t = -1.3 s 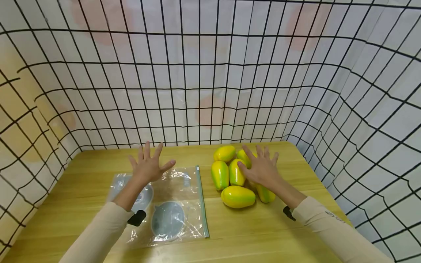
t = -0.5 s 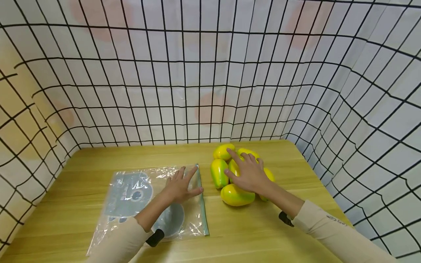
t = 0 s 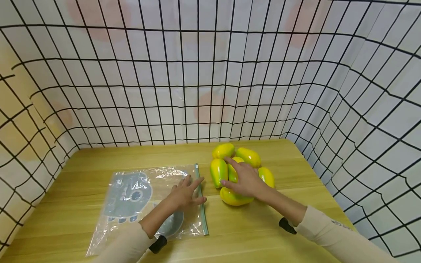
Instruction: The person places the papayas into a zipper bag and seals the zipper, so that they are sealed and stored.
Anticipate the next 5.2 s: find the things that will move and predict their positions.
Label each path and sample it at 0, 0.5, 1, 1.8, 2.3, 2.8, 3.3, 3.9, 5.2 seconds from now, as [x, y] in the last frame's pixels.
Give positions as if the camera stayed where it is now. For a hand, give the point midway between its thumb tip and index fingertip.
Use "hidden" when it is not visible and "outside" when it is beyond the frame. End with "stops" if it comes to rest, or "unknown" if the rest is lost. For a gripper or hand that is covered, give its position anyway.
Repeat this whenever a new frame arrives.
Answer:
yellow-green papaya: [237, 195] [237, 195] [236, 194] [235, 195] [235, 194] [233, 193] [229, 190] [224, 181] [199, 167]
left hand: [207, 188] [207, 189] [205, 188] [203, 185] [198, 181] [196, 185] [197, 186] [192, 182] [188, 176]
right hand: [226, 169] [226, 182] [227, 188] [227, 193] [226, 192] [225, 190] [222, 183] [218, 171] [203, 159]

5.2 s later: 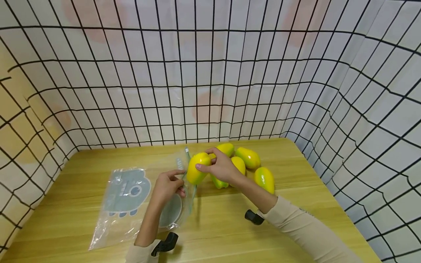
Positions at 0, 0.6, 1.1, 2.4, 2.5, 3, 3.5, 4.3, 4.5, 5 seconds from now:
clear printed zipper bag: [149, 199] [149, 198] [150, 197] [150, 191] stops
yellow-green papaya: [199, 168] [197, 174] [194, 176] [186, 176] [186, 175] [182, 173] [178, 171] [174, 170] stops
right hand: [203, 160] [203, 165] [198, 168] [192, 174] [193, 175] [192, 175] [194, 175] [192, 172] [197, 169] [212, 163]

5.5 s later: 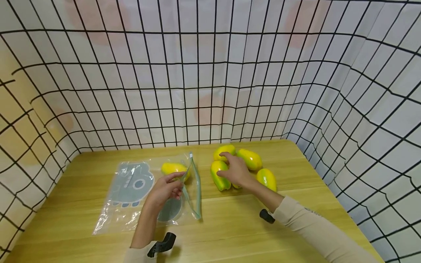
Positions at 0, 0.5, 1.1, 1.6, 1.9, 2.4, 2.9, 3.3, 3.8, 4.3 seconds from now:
yellow-green papaya: [220, 175] [221, 175] [219, 176] [217, 178] [216, 179] [215, 178] [211, 176] [208, 178] [204, 179] [197, 182]
right hand: [221, 163] [218, 164] [215, 167] [213, 170] [212, 171] [211, 171] [209, 167] [207, 167] [205, 170] [204, 175]

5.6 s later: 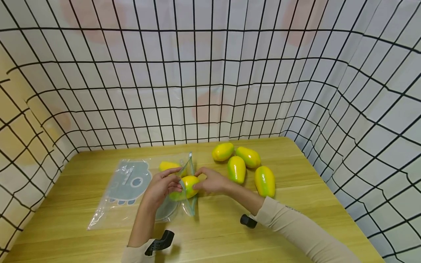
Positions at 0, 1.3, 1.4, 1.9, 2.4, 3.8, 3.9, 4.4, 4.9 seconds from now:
yellow-green papaya: [185, 188] [178, 190] [177, 190] [174, 189] stops
right hand: [196, 181] [197, 186] [195, 186] [192, 188] [198, 184] [229, 160] [231, 160] stops

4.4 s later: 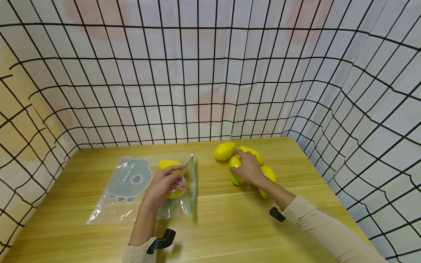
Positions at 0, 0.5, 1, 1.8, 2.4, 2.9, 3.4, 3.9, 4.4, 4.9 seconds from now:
yellow-green papaya: [237, 170] [235, 170] [232, 169] [228, 171] [229, 174] [226, 172] [218, 172] [209, 175] [202, 176] [198, 177]
right hand: [235, 160] [235, 161] [233, 163] [228, 166] [227, 166] [224, 163] [216, 164] [208, 166] [203, 170] [198, 172]

